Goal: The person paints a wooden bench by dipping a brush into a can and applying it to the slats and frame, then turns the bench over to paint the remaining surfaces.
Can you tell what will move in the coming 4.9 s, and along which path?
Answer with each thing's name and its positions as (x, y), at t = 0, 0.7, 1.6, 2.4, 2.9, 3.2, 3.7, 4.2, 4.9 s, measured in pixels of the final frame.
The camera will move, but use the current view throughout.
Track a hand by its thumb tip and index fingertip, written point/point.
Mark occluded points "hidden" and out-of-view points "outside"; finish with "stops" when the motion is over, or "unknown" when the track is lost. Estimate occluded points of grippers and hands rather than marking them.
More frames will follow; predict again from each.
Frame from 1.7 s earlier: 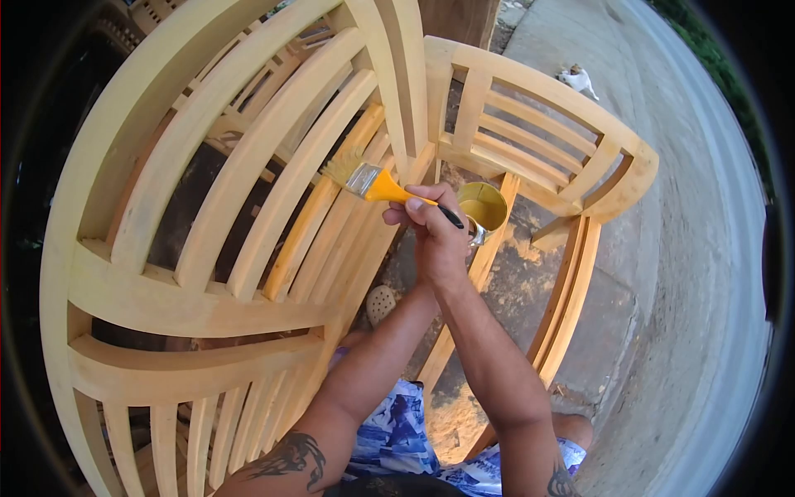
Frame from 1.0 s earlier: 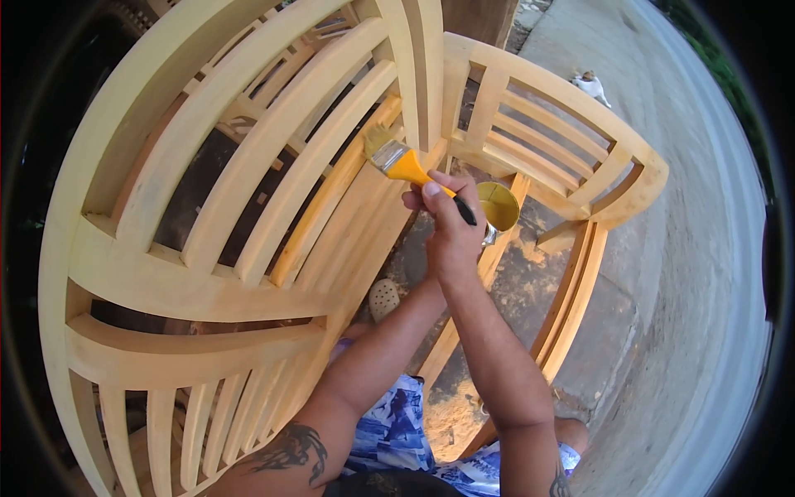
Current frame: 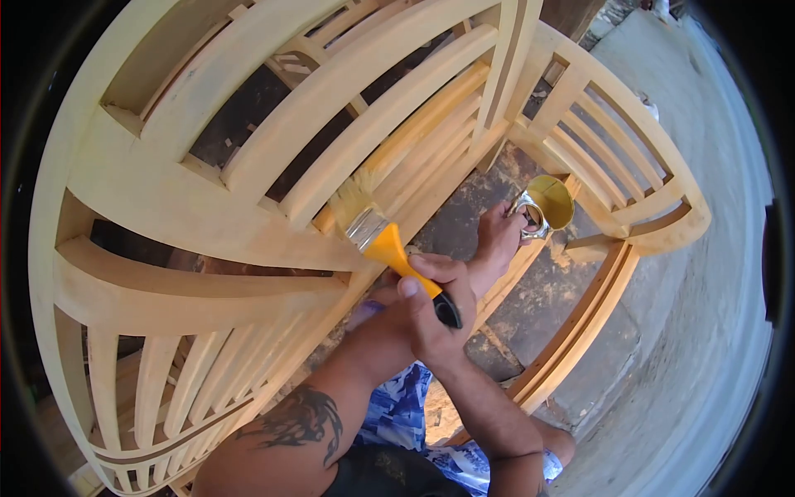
yellow-handled paintbrush: (388, 247) (391, 268) (461, 168) (501, 152) (439, 213) (492, 163) (499, 144) (466, 169) (601, 217)
right hand: (424, 281)/(431, 265) (425, 289)/(430, 275) (494, 188)/(489, 181) (520, 178)/(514, 171) (483, 222)/(475, 217) (513, 191)/(508, 183) (523, 168)/(515, 163) (493, 203)/(489, 195) (620, 231)/(618, 229)

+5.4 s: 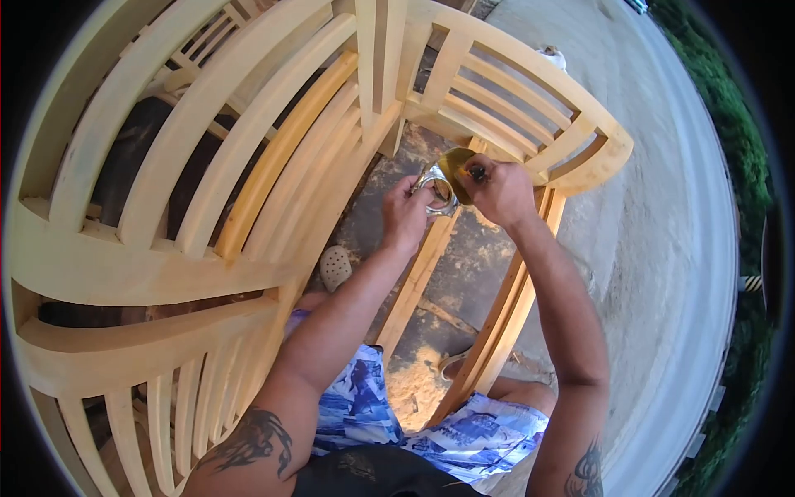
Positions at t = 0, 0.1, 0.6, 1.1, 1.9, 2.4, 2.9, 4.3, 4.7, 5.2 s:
yellow-handled paintbrush: (473, 173) (468, 175) (503, 178) (526, 179) (519, 185) (526, 186) (517, 198) (543, 211) (547, 264) (551, 264)
metal paint can with handle: (450, 179) (449, 179) (455, 176) (454, 177) (450, 178) (451, 179) (453, 182) (467, 194) (473, 226) (496, 265)
left hand: (432, 190)/(432, 183) (433, 190)/(434, 184) (428, 189)/(430, 182) (427, 189)/(429, 183) (426, 191)/(430, 184) (426, 191)/(430, 185) (425, 191)/(429, 186) (438, 202)/(442, 195) (442, 235)/(446, 225) (468, 271)/(470, 263)
right hand: (468, 177)/(473, 166) (462, 181)/(467, 170) (516, 169)/(521, 172) (545, 169)/(546, 169) (538, 189)/(539, 185) (552, 171)/(548, 184) (538, 196)/(538, 195) (571, 229)/(566, 217) (568, 278)/(565, 268) (572, 279)/(565, 267)

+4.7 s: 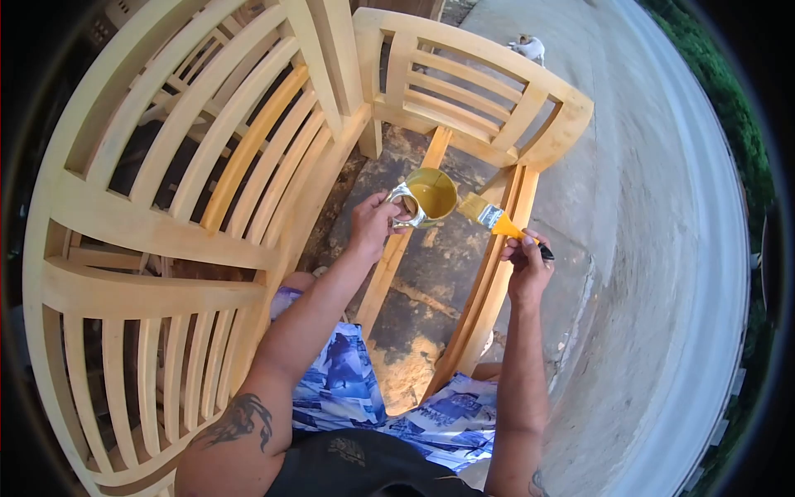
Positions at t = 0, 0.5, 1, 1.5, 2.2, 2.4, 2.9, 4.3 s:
yellow-handled paintbrush: (504, 226) (510, 226) (503, 226) (449, 210) (322, 130) (309, 116) (300, 108) (282, 131)
metal paint can with handle: (426, 198) (458, 235) (442, 270) (442, 271) (457, 255) (458, 256) (459, 249) hidden
left hand: (397, 208)/(401, 200) (430, 243)/(433, 236) (418, 275)/(421, 271) (424, 274)/(426, 271) (435, 263)/(428, 257) (433, 263)/(429, 255) (433, 263)/(426, 258) (424, 254)/(422, 246)
right hand: (528, 237)/(525, 229) (534, 239)/(525, 228) (525, 235)/(514, 221) (485, 234)/(472, 214) (329, 146)/(339, 134) (311, 131)/(323, 118) (303, 121)/(314, 108) (292, 130)/(300, 123)

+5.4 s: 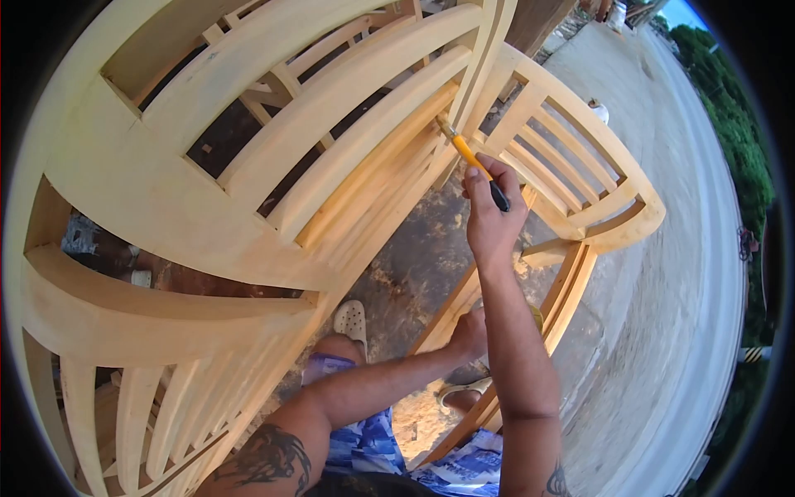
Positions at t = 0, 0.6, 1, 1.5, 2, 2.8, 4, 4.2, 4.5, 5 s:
yellow-handled paintbrush: (466, 152) (433, 237) (366, 235) (375, 230) (367, 249) (413, 196) (416, 172) (372, 229) (469, 168) (447, 175)
right hand: (473, 172)/(474, 165) (473, 244)/(462, 227) (397, 234)/(397, 219) (399, 229)/(401, 217) (400, 243)/(398, 224) (424, 199)/(433, 193) (424, 169)/(441, 169) (392, 217)/(406, 210) (491, 175)/(494, 173) (468, 211)/(473, 191)

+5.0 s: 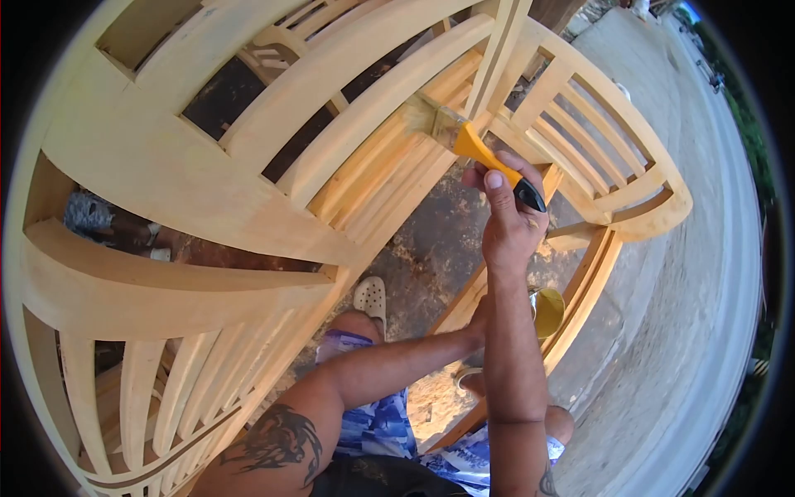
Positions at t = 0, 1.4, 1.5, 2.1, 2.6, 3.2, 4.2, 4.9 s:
yellow-handled paintbrush: (471, 143) (404, 264) (400, 234) (396, 233) (446, 222) (412, 213) (482, 167) (498, 152)
right hand: (493, 180)/(499, 161) (429, 292)/(438, 265) (428, 282)/(439, 256) (422, 259)/(426, 241) (456, 256)/(464, 240) (441, 228)/(441, 218) (493, 191)/(490, 189) (511, 170)/(505, 170)

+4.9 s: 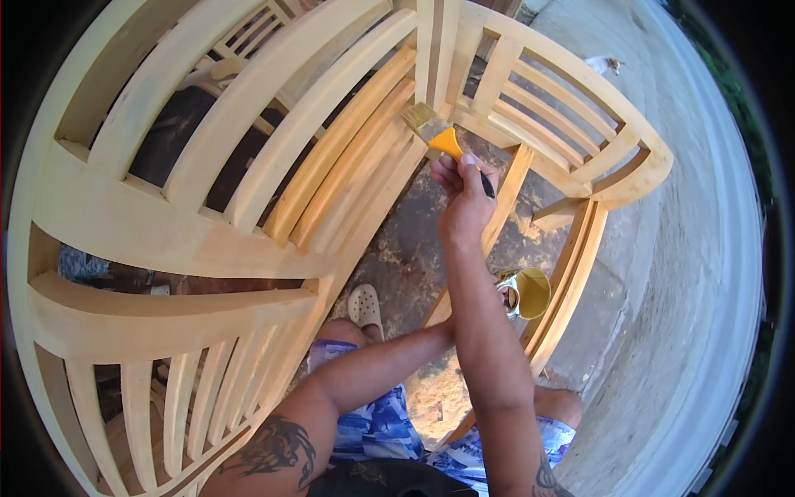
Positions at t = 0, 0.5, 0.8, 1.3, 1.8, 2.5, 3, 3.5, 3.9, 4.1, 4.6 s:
yellow-handled paintbrush: (445, 142) (425, 141) (431, 119) (447, 111) (461, 109) (423, 132) (423, 168) (431, 107) (420, 115) (405, 96) (408, 93)
right hand: (460, 157)/(456, 158) (458, 149)/(453, 150) (463, 134)/(458, 133) (483, 125)/(476, 126) (476, 124)/(473, 131) (459, 135)/(454, 137) (453, 166)/(451, 166) (447, 128)/(450, 117) (437, 132)/(439, 123) (415, 122)/(422, 112) (416, 120)/(416, 111)

